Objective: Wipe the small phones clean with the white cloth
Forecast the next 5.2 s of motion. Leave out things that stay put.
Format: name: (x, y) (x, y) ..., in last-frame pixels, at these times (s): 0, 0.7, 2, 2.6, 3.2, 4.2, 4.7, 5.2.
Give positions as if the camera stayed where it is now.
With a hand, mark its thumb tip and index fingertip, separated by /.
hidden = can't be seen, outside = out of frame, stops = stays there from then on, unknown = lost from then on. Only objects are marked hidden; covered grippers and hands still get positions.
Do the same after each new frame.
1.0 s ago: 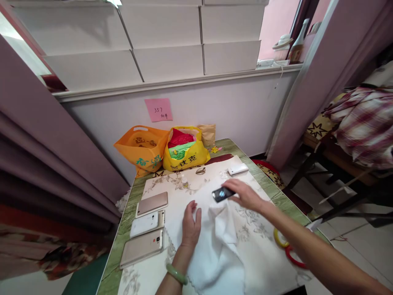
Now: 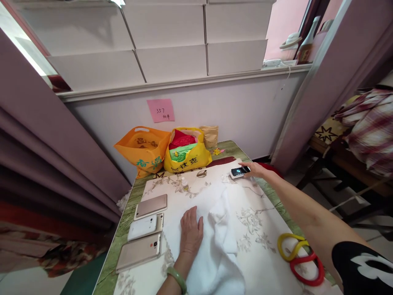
small white phone: (142, 227) (142, 227) (142, 227) (151, 222) (198, 225) (196, 224) (198, 224) (193, 225)
white cloth: (211, 243) (211, 243) (209, 263) (209, 258) (221, 259) (210, 261) (211, 264) (210, 260)
left hand: (199, 219)/(196, 208) (199, 221)/(197, 210) (155, 231)/(161, 222) (157, 229)/(159, 210) (192, 215)/(203, 212) (187, 215)/(200, 217) (185, 215)/(202, 212) (186, 214)/(196, 210)

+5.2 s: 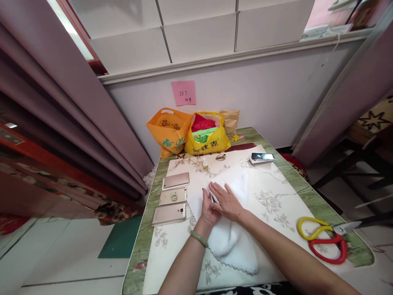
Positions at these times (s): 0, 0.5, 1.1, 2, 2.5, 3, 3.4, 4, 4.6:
small white phone: (214, 196) (218, 198) (218, 198) (221, 200) (221, 199) (222, 199) (221, 199) (221, 201) hidden
white cloth: (231, 223) (232, 228) (232, 228) (233, 228) (239, 226) (245, 224) (249, 234) (241, 240) (225, 232)
left hand: (207, 188)/(216, 185) (206, 189)/(220, 188) (208, 189)/(221, 190) (214, 190)/(226, 190) stops
right hand: (210, 205)/(210, 186) (217, 213)/(217, 192) (216, 214)/(215, 193) (245, 194)/(245, 184) unknown

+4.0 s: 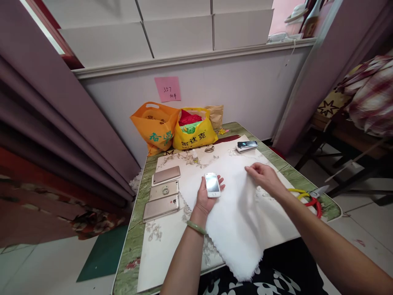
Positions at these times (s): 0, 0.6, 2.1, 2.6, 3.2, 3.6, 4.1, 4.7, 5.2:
white cloth: (233, 215) (218, 212) (221, 210) (220, 213) (220, 215) (220, 215) (220, 214) (223, 215) (230, 216)
right hand: (245, 168)/(247, 173) (201, 192)/(198, 177) (231, 170)/(227, 164) (204, 214)/(205, 187) (202, 196)/(204, 177) (204, 210)/(204, 186) (207, 218)/(206, 192) (222, 183)/(220, 177) (244, 176)/(234, 177)

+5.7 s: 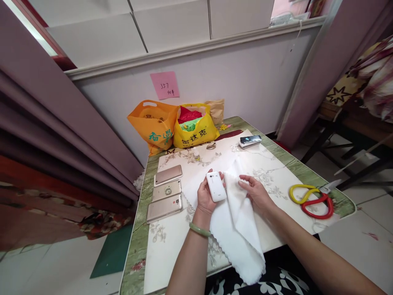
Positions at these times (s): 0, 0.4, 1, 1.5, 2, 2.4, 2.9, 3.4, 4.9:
white cloth: (236, 217) (234, 217) (231, 216) (231, 217) (231, 218) (229, 215) stops
small spray bottle: (197, 155) (197, 155) (197, 155) (197, 155) (197, 155) (197, 155) (197, 155) (194, 155) (223, 187)
left hand: (209, 178)/(213, 171) (206, 177)/(215, 173) (205, 177)/(215, 175) (203, 177)/(216, 176) (202, 177)/(216, 174) (201, 177)/(215, 173) (201, 177)/(211, 172) (199, 177)/(209, 172) (204, 177)/(216, 173)
right hand: (240, 182)/(240, 177) (234, 176)/(230, 169) (213, 201)/(209, 180) (212, 211)/(208, 187) (213, 218)/(209, 191) (226, 185)/(226, 169) (225, 175)/(225, 176) (189, 159)/(196, 152) (223, 192)/(218, 181)

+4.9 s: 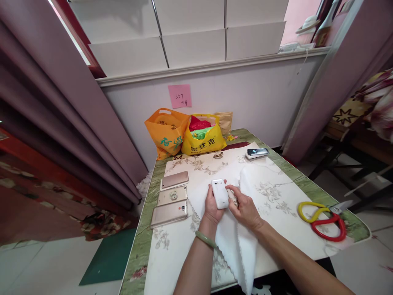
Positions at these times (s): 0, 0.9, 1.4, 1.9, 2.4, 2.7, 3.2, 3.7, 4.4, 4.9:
white cloth: (235, 228) (235, 228) (235, 228) (235, 228) (235, 228) (235, 228) (239, 225) (256, 222) (237, 226) (232, 224)
small spray bottle: (232, 196) (232, 195) (232, 195) (221, 157) (210, 164) stops
right hand: (232, 201)/(227, 189) (232, 201)/(228, 188) (232, 201)/(228, 187) (217, 161)/(218, 156) (210, 165)/(210, 159) (236, 161)/(236, 158) (242, 183)/(249, 185) (294, 184)/(293, 189) (230, 205)/(222, 195) (218, 208)/(218, 186)

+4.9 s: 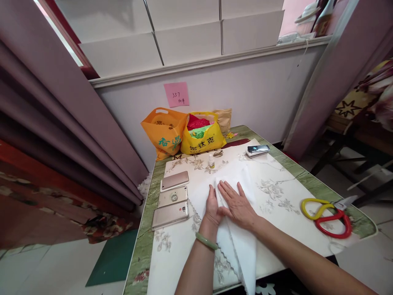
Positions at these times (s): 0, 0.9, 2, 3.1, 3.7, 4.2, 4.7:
small white phone: (220, 190) (221, 191) (219, 193) (218, 198) (219, 189) (218, 198) (220, 192)
right hand: (218, 208)/(218, 186) (224, 229)/(221, 201) (217, 199)/(217, 179) (217, 215)/(212, 193) (220, 224)/(217, 197) (215, 212)/(215, 189) (219, 190)/(221, 174)

